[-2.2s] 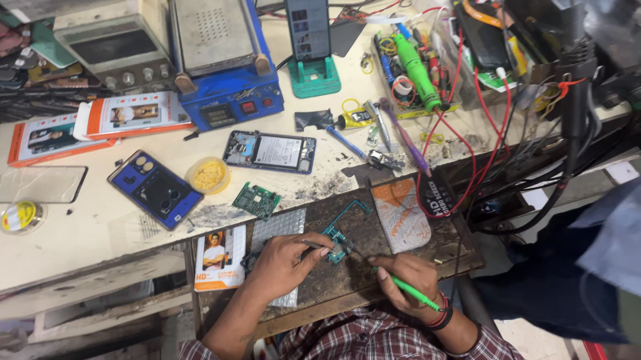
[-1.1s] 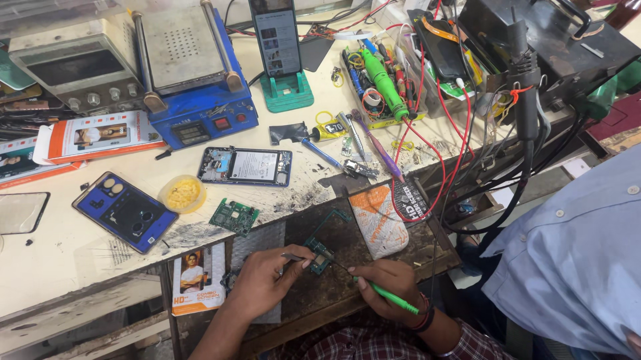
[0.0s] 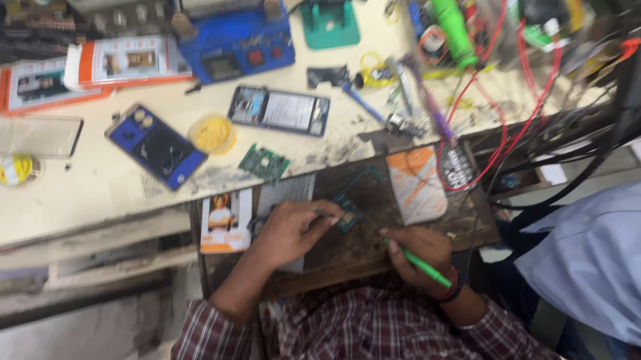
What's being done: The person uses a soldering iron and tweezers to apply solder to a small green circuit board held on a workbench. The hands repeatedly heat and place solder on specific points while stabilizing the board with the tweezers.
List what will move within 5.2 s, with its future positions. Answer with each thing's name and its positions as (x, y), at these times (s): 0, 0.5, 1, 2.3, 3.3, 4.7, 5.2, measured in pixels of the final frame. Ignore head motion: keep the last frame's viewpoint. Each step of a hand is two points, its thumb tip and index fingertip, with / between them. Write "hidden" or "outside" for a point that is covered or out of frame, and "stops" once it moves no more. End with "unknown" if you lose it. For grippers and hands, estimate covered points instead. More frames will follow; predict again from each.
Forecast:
green-handled soldering iron: (413, 259) (409, 242) (405, 242) (408, 238) stops
metal tweezers: (322, 213) (327, 204) (326, 202) (326, 202) (326, 201) (328, 201) (331, 199)
left hand: (333, 219)/(337, 214) (336, 212)/(343, 204) (336, 210)/(342, 202) (337, 209)/(341, 201) (337, 209)/(341, 200) (338, 208)/(343, 200) (340, 206)/(347, 198)
right hand: (392, 240)/(386, 231) (390, 225)/(386, 219) (389, 227)/(383, 220) (391, 223)/(387, 215) (392, 222)/(387, 214) (396, 219)/(390, 212) (397, 220)/(391, 212)

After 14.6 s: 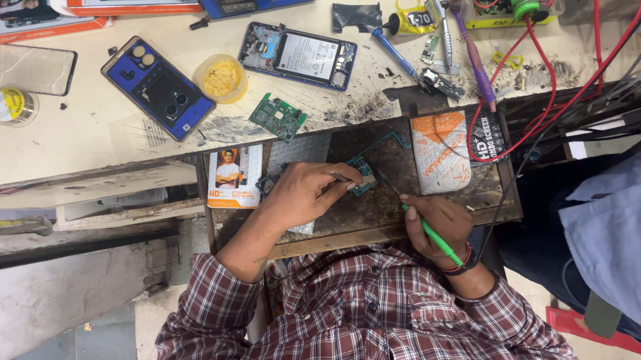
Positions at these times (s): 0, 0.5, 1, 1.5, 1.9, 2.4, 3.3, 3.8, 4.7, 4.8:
green-handled soldering iron: (424, 225) (419, 229) (418, 229) (418, 229) (419, 233) (419, 236) (423, 237) (422, 240) (423, 222) (421, 222)
right hand: (411, 205)/(405, 197) (405, 209)/(400, 201) (404, 209)/(400, 201) (405, 210)/(400, 201) (404, 213)/(400, 204) (405, 217)/(399, 209) (407, 218)/(403, 211) (407, 221)/(404, 214) (406, 203)/(403, 197) (405, 203)/(403, 197)

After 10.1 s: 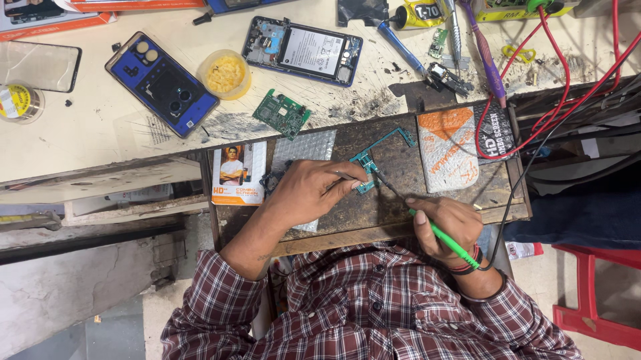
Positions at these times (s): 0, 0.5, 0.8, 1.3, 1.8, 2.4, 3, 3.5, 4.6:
green-handled soldering iron: (435, 229) (437, 230) (436, 230) (435, 230) (437, 229) (435, 230) (430, 242) (428, 249) (435, 246)
metal tweezers: (346, 176) (346, 176) (345, 177) (344, 178) (346, 178) (342, 179) (338, 187) (335, 191) (340, 188)
left hand: (358, 185)/(364, 177) (358, 185)/(364, 178) (356, 187)/(362, 179) (356, 187)/(362, 179) (359, 187)/(364, 179) (354, 188)/(361, 181) (351, 198)/(357, 191) (349, 206)/(354, 196) (357, 203)/(360, 196)
right hand: (416, 208)/(415, 203) (420, 208)/(418, 205) (420, 208)/(417, 205) (419, 208)/(416, 204) (421, 207)/(418, 203) (418, 209)/(413, 202) (415, 221)/(410, 213) (411, 228)/(406, 220) (418, 227)/(414, 220)

